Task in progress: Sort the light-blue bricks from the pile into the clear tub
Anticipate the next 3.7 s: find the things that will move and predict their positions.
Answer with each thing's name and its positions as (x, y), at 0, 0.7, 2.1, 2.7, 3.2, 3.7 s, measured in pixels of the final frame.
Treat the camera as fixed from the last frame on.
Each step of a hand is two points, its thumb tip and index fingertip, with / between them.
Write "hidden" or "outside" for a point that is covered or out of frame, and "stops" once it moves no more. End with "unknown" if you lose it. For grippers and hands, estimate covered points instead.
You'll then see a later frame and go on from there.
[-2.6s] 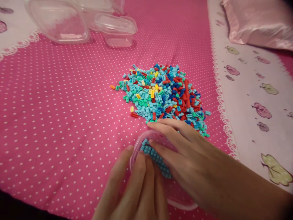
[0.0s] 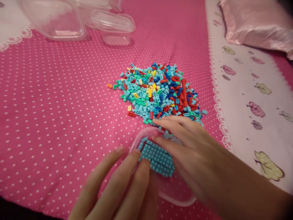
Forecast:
light-blue brick plate: (157, 158) (156, 158) (163, 159) (164, 158) (167, 158) (167, 158)
left hand: (140, 191)/(153, 179) (132, 182)/(148, 173) unknown
right hand: (172, 146)/(152, 138) (164, 149)/(152, 141) (179, 161)/(168, 146) (175, 160)/(164, 148) (182, 157)/(169, 146) (182, 155)/(169, 146)

